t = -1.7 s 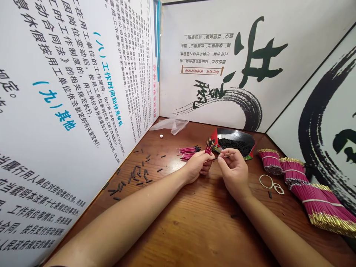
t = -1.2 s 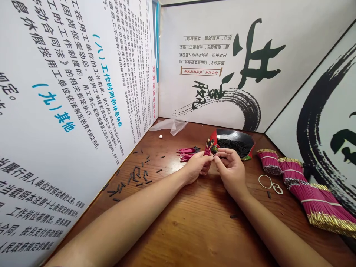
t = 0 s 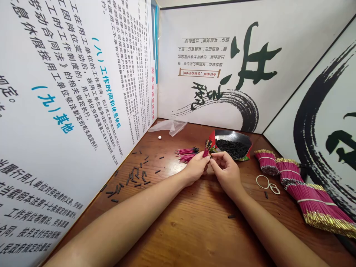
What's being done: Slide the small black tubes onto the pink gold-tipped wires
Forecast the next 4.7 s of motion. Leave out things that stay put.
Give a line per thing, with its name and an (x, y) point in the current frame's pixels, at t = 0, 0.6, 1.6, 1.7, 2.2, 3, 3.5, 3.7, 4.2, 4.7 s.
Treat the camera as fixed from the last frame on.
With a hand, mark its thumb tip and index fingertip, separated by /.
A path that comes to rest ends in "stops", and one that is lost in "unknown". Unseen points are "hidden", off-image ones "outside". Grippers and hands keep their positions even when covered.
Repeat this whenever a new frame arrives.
left hand: (212, 156)/(212, 158) (214, 158)/(211, 161) (209, 158)/(204, 165) (208, 158)/(204, 165) (211, 163)/(206, 163) (214, 164)/(214, 160) (214, 164)/(213, 160) (213, 164)/(213, 160) (213, 162)/(213, 158) (213, 162)/(215, 156)
right hand: (210, 159)/(211, 156) (213, 158)/(214, 160) (226, 159)/(223, 158) (226, 159)/(223, 158) (227, 153)/(223, 152) (229, 152)/(225, 150) (228, 153)/(224, 151) (224, 153)/(221, 151) (218, 153)/(222, 150) (216, 154)/(221, 151)

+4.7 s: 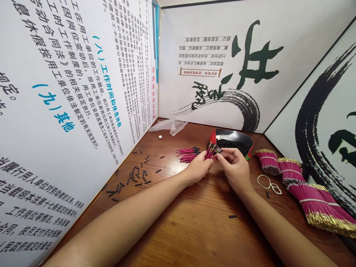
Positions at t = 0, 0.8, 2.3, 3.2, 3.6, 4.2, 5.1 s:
left hand: (214, 161)/(216, 156) (215, 157)/(214, 155) (213, 163)/(213, 159) (211, 160)/(211, 158) (211, 158)/(211, 163) (213, 158)/(209, 157) (214, 159)/(208, 155)
right hand: (217, 153)/(221, 151) (226, 152)/(224, 147) (225, 160)/(227, 152) (230, 156)/(229, 149) (232, 153)/(225, 149) (228, 150)/(230, 150) (223, 151)/(221, 149)

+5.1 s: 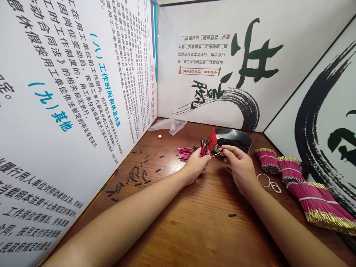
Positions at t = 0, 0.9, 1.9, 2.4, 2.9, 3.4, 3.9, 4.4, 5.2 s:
small black tube: (220, 149) (219, 149) (216, 151) (215, 151) (214, 152) hidden hidden hidden hidden
left hand: (213, 158)/(208, 154) (212, 156)/(207, 154) (213, 160)/(207, 155) (212, 155)/(209, 154) (212, 155)/(211, 154) (211, 155)/(207, 155) (202, 152)/(209, 157) (203, 152)/(202, 160) (208, 157)/(204, 158)
right hand: (223, 150)/(221, 148) (222, 149)/(221, 148) (218, 152)/(216, 151) (216, 151)/(217, 150) (214, 153)/(218, 153) (218, 152)/(218, 150) (223, 160)/(224, 154) (225, 160)/(225, 155) (227, 157)/(226, 149)

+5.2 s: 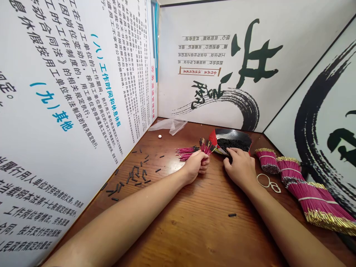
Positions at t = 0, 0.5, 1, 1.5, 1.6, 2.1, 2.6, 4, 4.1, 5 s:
small black tube: hidden (231, 150) (220, 151) (218, 151) (218, 151) (214, 151) hidden hidden hidden hidden
left hand: (208, 157)/(204, 158) (211, 156)/(207, 156) (211, 158)/(207, 155) (213, 160)/(210, 156) (214, 160)/(211, 156) (214, 157)/(211, 155) (209, 156)/(205, 156) (206, 158)/(202, 155) (206, 159)/(202, 155) (208, 158)/(206, 154)
right hand: (227, 157)/(226, 149) (233, 153)/(229, 148) (223, 153)/(219, 151) (223, 153)/(219, 152) (222, 152)/(218, 151) (213, 154)/(219, 150) (226, 153)/(225, 151) (225, 155)/(218, 154) (225, 156)/(217, 154) (228, 155)/(220, 155)

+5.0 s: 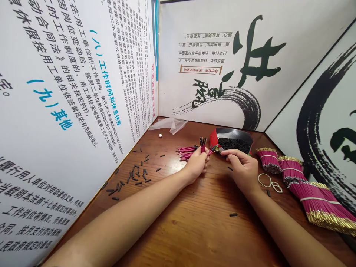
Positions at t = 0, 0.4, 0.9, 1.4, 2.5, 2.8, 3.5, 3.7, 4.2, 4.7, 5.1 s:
bunch of pink gold-tipped wires: (203, 148) (204, 147) (207, 149) hidden (209, 149) (209, 150) (205, 149) (204, 149) (203, 149) (206, 149) (194, 143)
right hand: (229, 155)/(221, 155) (231, 155)/(223, 155) (232, 154)/(224, 154) (230, 154)/(224, 154) (215, 154)/(218, 146) (215, 154)/(217, 147) (228, 151)/(225, 149) (231, 152)/(227, 151) (212, 162)/(208, 164) (215, 161)/(209, 161) (217, 163)/(214, 163)

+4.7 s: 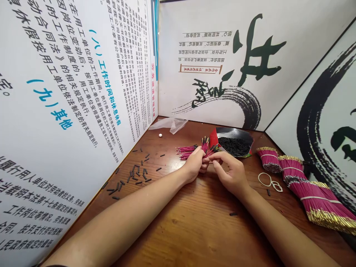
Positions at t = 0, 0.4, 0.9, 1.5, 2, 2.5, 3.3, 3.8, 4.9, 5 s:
bunch of pink gold-tipped wires: (206, 148) (194, 143) (187, 141) (201, 146) (197, 143) (201, 146) (211, 148) (210, 150) (213, 153) (213, 153)
left hand: (207, 157)/(204, 154) (199, 154)/(197, 146) (192, 147)/(191, 146) (211, 150)/(207, 151) (200, 149)/(198, 149) (202, 151)/(201, 152) (210, 155)/(209, 155) (210, 159)/(208, 156) (215, 159)/(215, 157) unknown
right hand: (215, 161)/(209, 161) (218, 162)/(214, 162) (215, 162)/(215, 164) (206, 156)/(208, 158) (215, 155)/(216, 154) (219, 155)/(219, 155) (211, 156)/(212, 161) (211, 156)/(212, 160) (226, 150)/(223, 149) (232, 150)/(228, 148)

